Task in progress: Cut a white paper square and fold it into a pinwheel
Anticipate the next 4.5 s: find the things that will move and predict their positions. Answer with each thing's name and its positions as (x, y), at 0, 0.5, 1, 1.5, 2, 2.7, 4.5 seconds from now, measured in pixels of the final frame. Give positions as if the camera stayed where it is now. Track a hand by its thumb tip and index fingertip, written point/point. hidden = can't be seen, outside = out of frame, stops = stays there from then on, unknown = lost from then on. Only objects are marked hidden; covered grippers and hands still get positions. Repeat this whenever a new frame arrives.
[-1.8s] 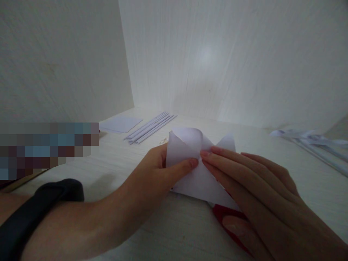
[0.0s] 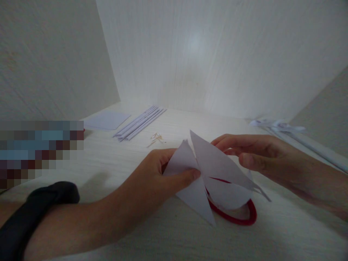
white paper pinwheel: (207, 174) (211, 184) (211, 197) (218, 202) (220, 203) (220, 197) (227, 200)
left hand: (206, 170)/(210, 169) (213, 180)/(212, 177) (220, 198)/(216, 196) (223, 211)/(227, 204) (219, 212)/(220, 210) (224, 210)/(224, 209) (232, 205)/(231, 202)
right hand: (226, 157)/(208, 159) (237, 159)/(222, 180) (240, 232)/(217, 192) (229, 210)/(225, 202) (224, 203)/(228, 202) (223, 193)/(231, 202) unknown

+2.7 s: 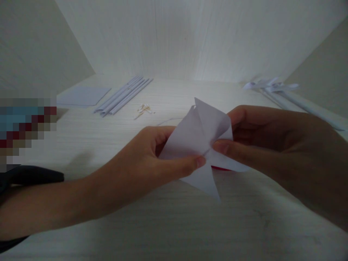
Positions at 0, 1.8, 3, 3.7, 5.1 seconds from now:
white paper pinwheel: (206, 148) (211, 149) (215, 146) (211, 148) (206, 147)
left hand: (209, 158)/(209, 158) (216, 152)/(216, 151) (210, 140)/(210, 136) (205, 150)/(210, 149) (215, 152)/(209, 156)

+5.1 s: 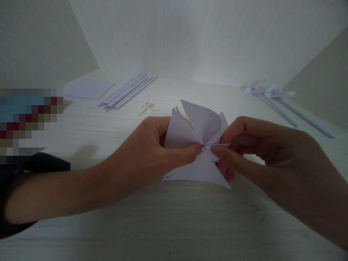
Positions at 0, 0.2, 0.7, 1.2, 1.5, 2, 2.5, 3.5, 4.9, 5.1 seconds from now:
white paper pinwheel: (200, 144) (201, 144) (203, 147) (199, 145) (201, 152) (202, 154) (202, 154) (204, 153) (197, 152) (197, 152)
left hand: (207, 148)/(203, 152) (204, 150)/(202, 154) (211, 152)/(219, 151) (201, 151)/(203, 154) (202, 157)/(203, 162) (200, 161)/(197, 166) (203, 162)/(201, 169) (204, 150)/(208, 147) (200, 157)/(203, 160) (198, 158)/(201, 163)
right hand: (210, 149)/(221, 159) (208, 147)/(220, 157) (208, 148)/(219, 155) (209, 147)/(217, 143) (207, 142)/(211, 135) (207, 146)/(212, 153) (205, 146)/(209, 151) (235, 164)/(231, 168) (207, 151)/(215, 159) (208, 152)/(216, 159)

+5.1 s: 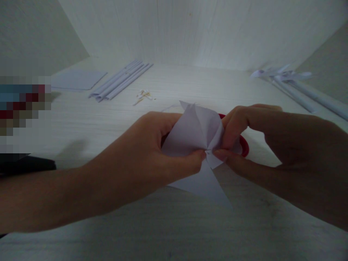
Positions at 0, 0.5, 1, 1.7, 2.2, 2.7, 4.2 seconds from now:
white paper pinwheel: (205, 148) (205, 148) (206, 148) (206, 148) (206, 150) (206, 150) (227, 133)
left hand: (207, 156)/(211, 162) (207, 156)/(210, 160) (209, 150)/(210, 159) (208, 151)/(205, 159) (207, 152)/(195, 164) (208, 152)/(197, 162) (178, 164)/(217, 177)
right hand: (218, 147)/(229, 156) (217, 141)/(231, 156) (218, 146)/(231, 157) (209, 147)/(219, 128) (213, 141)/(219, 159) (216, 144)/(240, 169) (234, 131)/(216, 140)

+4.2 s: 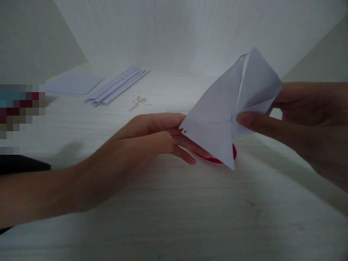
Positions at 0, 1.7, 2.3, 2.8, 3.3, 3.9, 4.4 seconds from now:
white paper pinwheel: (233, 113) (228, 122) (228, 127) (228, 126) (227, 127) stops
left hand: (190, 145)/(229, 147) (238, 166)/(242, 149) (230, 155)/(230, 147) (232, 164)/(224, 154) (233, 164)/(228, 146) (228, 153)/(224, 148) (229, 158)/(228, 148)
right hand: (236, 116)/(222, 123) (232, 130)/(251, 143) (232, 133)/(238, 144) (231, 133)/(231, 139) (231, 133)/(237, 143) (232, 133)/(222, 140) (231, 133)/(231, 145)

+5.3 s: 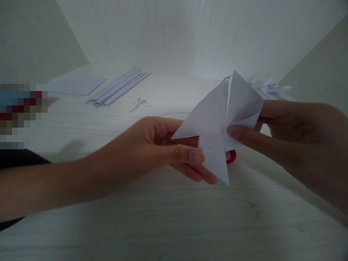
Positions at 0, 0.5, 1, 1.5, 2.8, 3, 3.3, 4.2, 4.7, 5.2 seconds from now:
white paper pinwheel: (224, 127) (220, 130) (221, 130) (222, 129) (219, 134) (219, 134) (219, 134) (216, 134) (217, 133) (219, 133)
left hand: (219, 161)/(232, 159) (221, 162)/(225, 158) (221, 169)/(223, 161) (223, 168)/(225, 171) (217, 159)/(214, 154) (216, 157)/(212, 157) (221, 159)/(212, 157) (211, 151)/(208, 154) (224, 129)/(217, 140) (218, 123)/(212, 135)
right hand: (229, 127)/(230, 143) (225, 133)/(229, 146) (226, 134)/(232, 147) (226, 128)/(226, 143) (221, 138)/(211, 144) (221, 140)/(211, 139) (222, 139)/(210, 141) (216, 138)/(208, 139) (217, 137)/(212, 135) (215, 144)/(213, 133)

